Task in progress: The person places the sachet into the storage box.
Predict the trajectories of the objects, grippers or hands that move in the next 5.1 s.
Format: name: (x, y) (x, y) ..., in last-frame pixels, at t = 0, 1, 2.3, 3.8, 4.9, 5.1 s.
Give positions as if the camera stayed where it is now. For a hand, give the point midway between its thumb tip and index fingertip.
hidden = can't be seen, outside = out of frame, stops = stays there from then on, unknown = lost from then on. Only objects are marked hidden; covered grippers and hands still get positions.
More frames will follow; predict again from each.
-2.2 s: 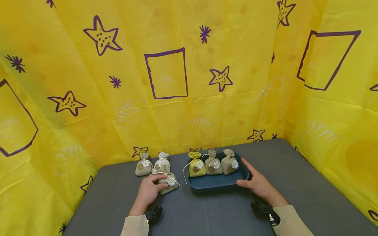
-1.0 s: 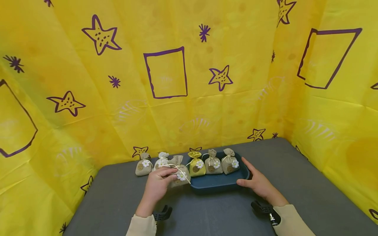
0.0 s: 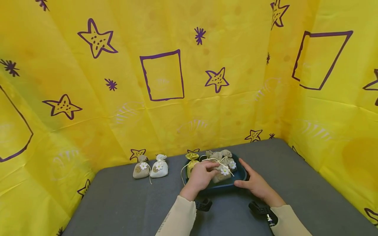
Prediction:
tan burlap sachet with white flower: (221, 171) (232, 173) stops
white cloth sachet with flower: (159, 168) (159, 168) (159, 168) (163, 169) (168, 186) (169, 186)
left hand: (218, 169) (229, 174) (197, 182) (160, 168) (167, 188) (167, 190)

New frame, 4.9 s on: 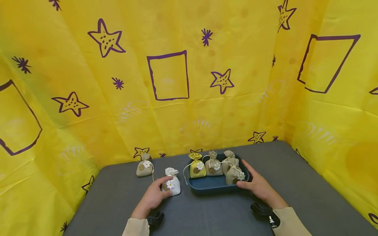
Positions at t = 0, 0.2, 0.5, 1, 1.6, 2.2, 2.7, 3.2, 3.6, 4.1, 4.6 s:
white cloth sachet with flower: (172, 184) (172, 185) (172, 186) (172, 188) (165, 183) (163, 180) (165, 176) (173, 175) (191, 171) (210, 171) (215, 172)
left hand: (170, 187) (170, 189) (170, 190) (169, 190) (162, 183) (159, 180) (161, 177) (170, 175) (187, 172) (208, 173) (214, 174)

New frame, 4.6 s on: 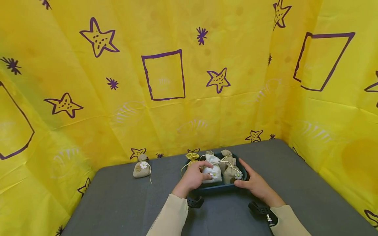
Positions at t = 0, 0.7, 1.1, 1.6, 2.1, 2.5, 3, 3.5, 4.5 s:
left hand: (211, 174) (210, 175) (210, 177) (204, 178) (173, 178) (150, 176) (132, 170) (133, 169) (140, 171)

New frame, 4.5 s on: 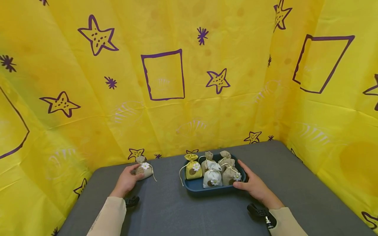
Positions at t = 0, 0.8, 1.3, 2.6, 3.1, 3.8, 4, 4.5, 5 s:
tan burlap sachet with white flower: (145, 170) (151, 178) (153, 180) (156, 184) (152, 182) (158, 172) (164, 171) (183, 170) (195, 170)
left hand: (138, 171) (145, 180) (147, 180) (151, 184) (148, 182) (152, 172) (157, 172) (177, 170) (190, 170)

